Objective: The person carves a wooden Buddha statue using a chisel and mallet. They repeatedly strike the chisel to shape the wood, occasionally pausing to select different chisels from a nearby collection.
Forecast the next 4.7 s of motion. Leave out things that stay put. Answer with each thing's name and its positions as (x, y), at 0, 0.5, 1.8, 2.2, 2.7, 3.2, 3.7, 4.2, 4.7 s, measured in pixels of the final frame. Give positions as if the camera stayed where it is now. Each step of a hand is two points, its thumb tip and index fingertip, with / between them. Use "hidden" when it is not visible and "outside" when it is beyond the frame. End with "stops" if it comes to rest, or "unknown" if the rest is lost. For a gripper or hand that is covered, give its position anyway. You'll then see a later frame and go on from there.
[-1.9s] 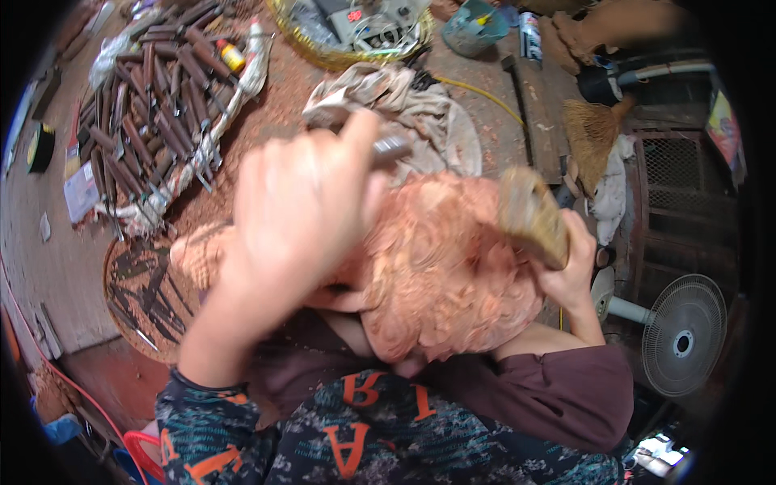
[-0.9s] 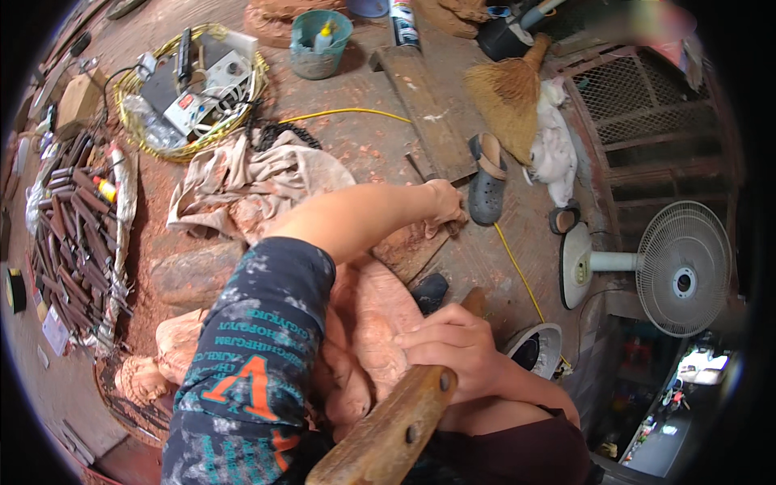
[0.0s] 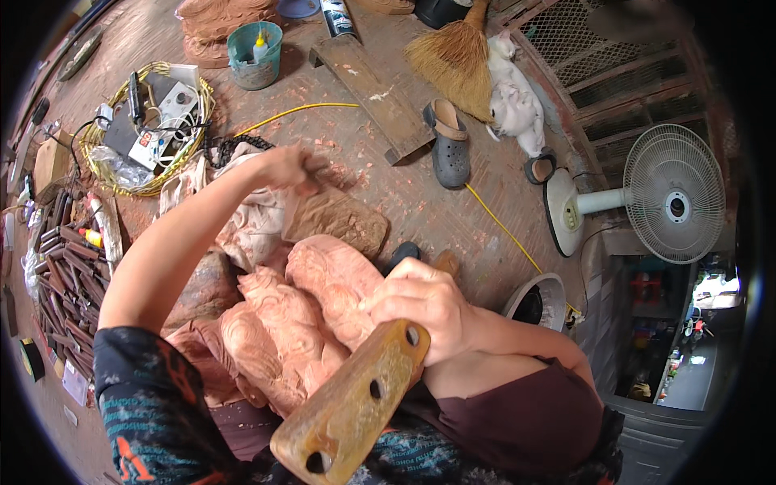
wooden Buddha statue: (291, 321) (307, 327) (242, 345) stops
flat wooden mallet with holes: (370, 382) (451, 306) (349, 482) (348, 460) (355, 441) (353, 437) (372, 464) outside (345, 429)
wide chisel with brown handle: (309, 170) (265, 180) (263, 403) (259, 404) (257, 399) (256, 394) (242, 393) (262, 396) (258, 388)
flat wooden wedge block: (337, 221) (272, 234) stops
left hand: (302, 194)/(308, 171) (280, 206)/(268, 182) (336, 446)/(297, 435) (324, 431)/(292, 426) (322, 425)/(291, 418) (316, 415)/(284, 412) (305, 428)/(275, 421) (321, 435)/(290, 425) (318, 429)/(290, 417)
right hand: (380, 349)/(377, 319) (384, 323)/(389, 285) (319, 408)/(298, 437) (333, 390)/(314, 429) (354, 378)/(327, 411) (348, 365)/(321, 408) (336, 358)/(320, 415) (307, 399)/(295, 416) (315, 358)/(301, 411)

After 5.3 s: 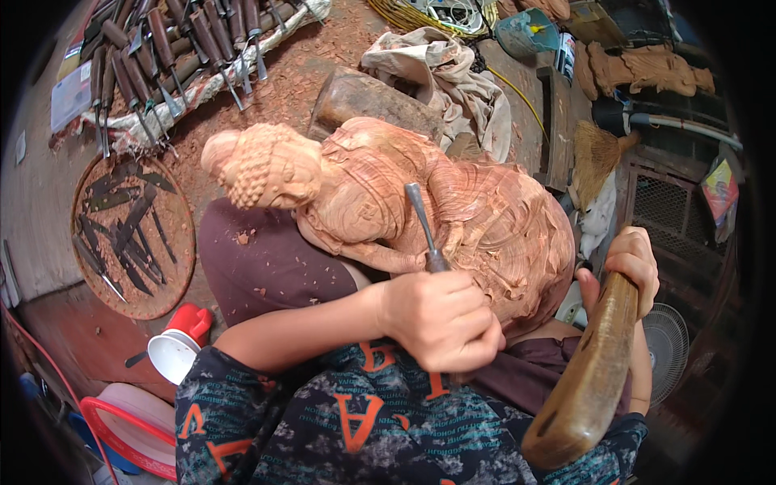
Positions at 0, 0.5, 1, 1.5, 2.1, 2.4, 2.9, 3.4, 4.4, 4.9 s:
wooden Buddha statue: (406, 212) (406, 212) (406, 212) (406, 212) (406, 212) (406, 212) (406, 212) (406, 212) (422, 216) (428, 218)
flat wooden mallet with holes: (600, 358) (615, 353) (616, 355) (627, 359) (595, 326) (595, 345) (570, 322) (581, 321) (553, 272) (543, 241)
wide chisel with brown handle: (438, 267) (466, 257) (464, 251) (461, 250) (443, 238) (454, 259) (464, 244) (434, 257) (148, 0) (142, 5)
left hand: (504, 335)/(483, 321) (530, 319)/(506, 310) (531, 309)/(505, 303) (524, 307)/(496, 302) (486, 296)/(476, 280) (516, 330)/(503, 315) (513, 304)/(524, 292) (459, 283)/(464, 267) (188, 22)/(181, 3) (141, 34)/(149, 31)
right hand: (577, 265)/(613, 258) (593, 265)/(623, 260) (601, 265)/(620, 275) (606, 262)/(623, 275) (592, 241)/(607, 241) (585, 247)/(605, 245) (598, 258)/(618, 262) (583, 246)/(597, 241) (546, 272)/(564, 248) (538, 277)/(558, 236)

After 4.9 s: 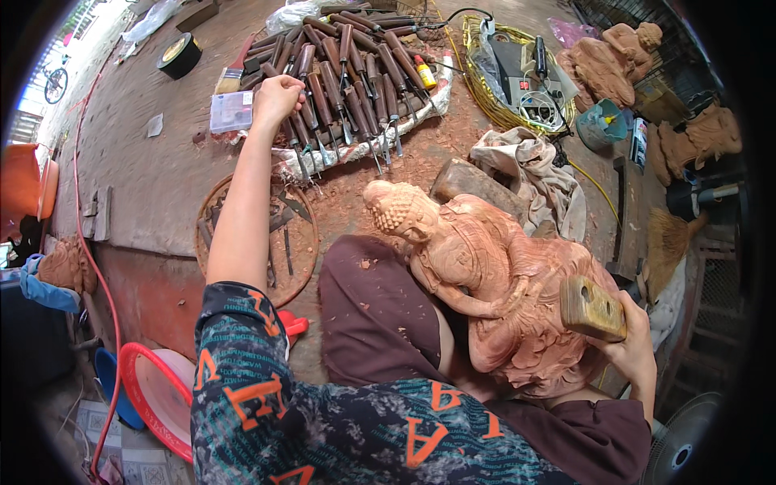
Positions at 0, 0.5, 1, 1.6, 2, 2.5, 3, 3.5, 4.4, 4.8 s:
flat wooden mallet with holes: (594, 308) (593, 301) (591, 301) (612, 296) (589, 376) (537, 437) (548, 467) (535, 451) (575, 433) (573, 423)
narrow chisel with brown handle: hidden (303, 99) (312, 105) (354, 202) (472, 323) (493, 328) (508, 327) (497, 333) (494, 319) (497, 332)
left hand: (297, 87)/(302, 87) (318, 111)/(306, 116) (319, 115)/(321, 115) (347, 188)/(373, 176) (486, 350)/(486, 321) (490, 363)/(501, 344) (504, 357)/(515, 334) (496, 360)/(506, 338) (488, 367)/(492, 347) (494, 370)/(505, 353)
right hand: (587, 341)/(606, 303) (588, 341)/(606, 303) (586, 342)/(603, 301) (592, 342)/(612, 302) (598, 388)/(612, 348) (583, 395)/(568, 392) (606, 384)/(580, 395) (593, 383)/(570, 393) (621, 373)/(615, 367) (616, 350)/(605, 357)

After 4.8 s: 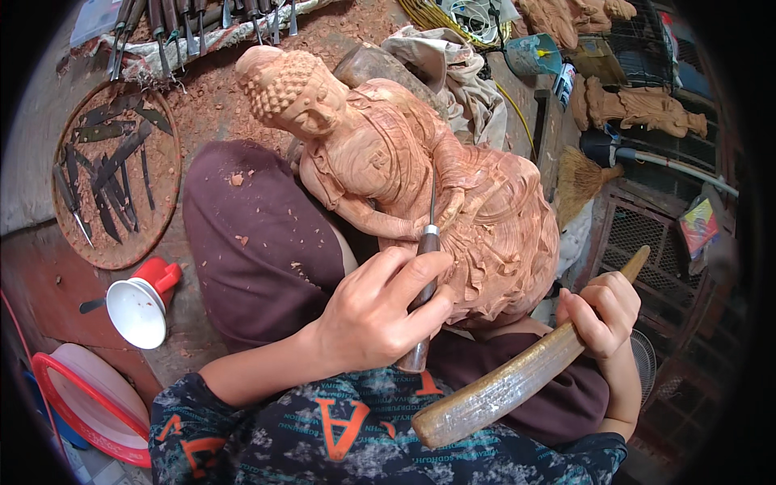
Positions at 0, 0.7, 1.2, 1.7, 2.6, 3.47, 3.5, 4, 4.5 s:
flat wooden mallet with holes: (533, 366) (525, 356) (492, 345) (485, 320) (485, 321) (499, 342) (511, 342) (576, 358) (562, 353)
narrow chisel with brown handle: (427, 261) (423, 230) (258, 66) outside hidden hidden hidden hidden hidden
gouge chisel with dark handle: hidden hidden hidden hidden outside outside outside (449, 249) (455, 240)
left hand: (427, 309)/(443, 288) (427, 286)/(433, 267) outside outside outside outside outside (489, 337)/(497, 327) (518, 327)/(511, 288)
right hand: (569, 285)/(567, 295) (555, 289)/(551, 292) (517, 315)/(515, 292) (506, 315)/(498, 290) (502, 316)/(497, 292) (523, 314)/(522, 283) (527, 310)/(532, 278) (562, 270)/(590, 264) (567, 265)/(587, 265)

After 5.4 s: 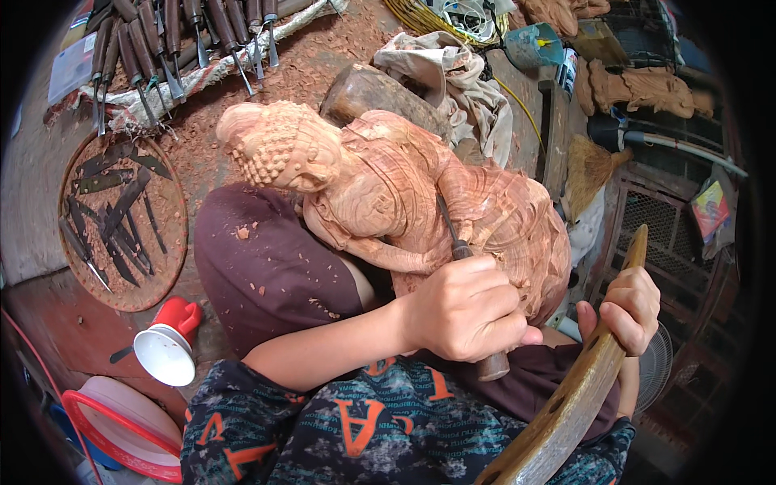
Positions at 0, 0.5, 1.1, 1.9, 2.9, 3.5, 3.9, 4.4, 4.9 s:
flat wooden mallet with holes: (582, 388) (594, 389) (601, 387) (604, 362) (603, 360) (627, 367) (569, 330) (621, 336) (611, 359)
gouge chisel with dark handle: (467, 267) (469, 265) (469, 265) (468, 267) (449, 253) (467, 254) (470, 245) (468, 253) (476, 245)
left hand: (528, 340)/(498, 322) (535, 336)/(504, 320) (533, 333)/(506, 319) (526, 342)/(509, 322) (516, 317)/(518, 310) (532, 325)/(497, 311) (542, 313)/(503, 303) (542, 324)/(517, 308) (539, 311)/(524, 299)
right hand: (582, 296)/(603, 309) (574, 320)/(612, 310) (606, 280)/(618, 308) (597, 280)/(626, 273) (625, 254)/(644, 270) (615, 271)/(643, 282) (608, 248)/(625, 263) (596, 243)/(618, 244) (614, 255)/(634, 268)

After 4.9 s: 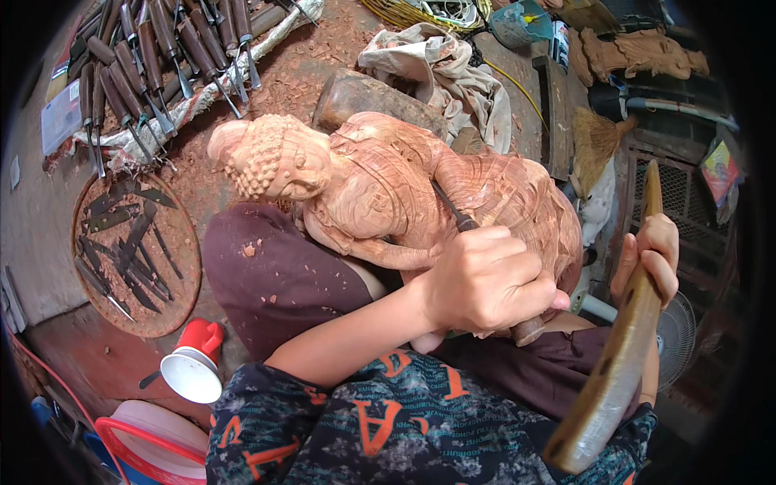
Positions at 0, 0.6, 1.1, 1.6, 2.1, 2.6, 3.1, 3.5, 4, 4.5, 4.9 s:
wooden Buddha statue: (415, 204) (415, 204) (415, 204) (415, 204) (415, 204) (415, 204) (415, 204) (435, 230) (438, 220) (434, 211) (434, 205)
flat wooden mallet with holes: (624, 346) (604, 277) (623, 329) (645, 338) (642, 335) (648, 331) (577, 291) (555, 318) (586, 314) (585, 300) (591, 295)
gouge chisel with dark handle: (477, 242) (472, 265) (476, 244) (480, 248) (469, 237) (478, 245) (349, 194) (204, 146) (225, 155) (134, 132) (100, 67)
left hand: (547, 303)/(530, 293) (551, 338)/(544, 315) (562, 309)/(529, 295) (568, 307)/(533, 296) (563, 307)/(525, 290) (573, 305)/(535, 296) (498, 315)/(470, 285) (257, 123)/(214, 90) (265, 141)/(225, 121) (168, 89)/(161, 96) (111, 42)/(105, 32)
right hand: (621, 236)/(642, 250) (574, 233)/(592, 223) (629, 228)/(647, 242) (638, 236)/(655, 250) (633, 233)/(655, 245) (629, 234)/(653, 239) (589, 236)/(605, 229) (552, 275)/(574, 267) (568, 259)/(588, 263) (568, 255)/(584, 250) (567, 254)/(583, 250)

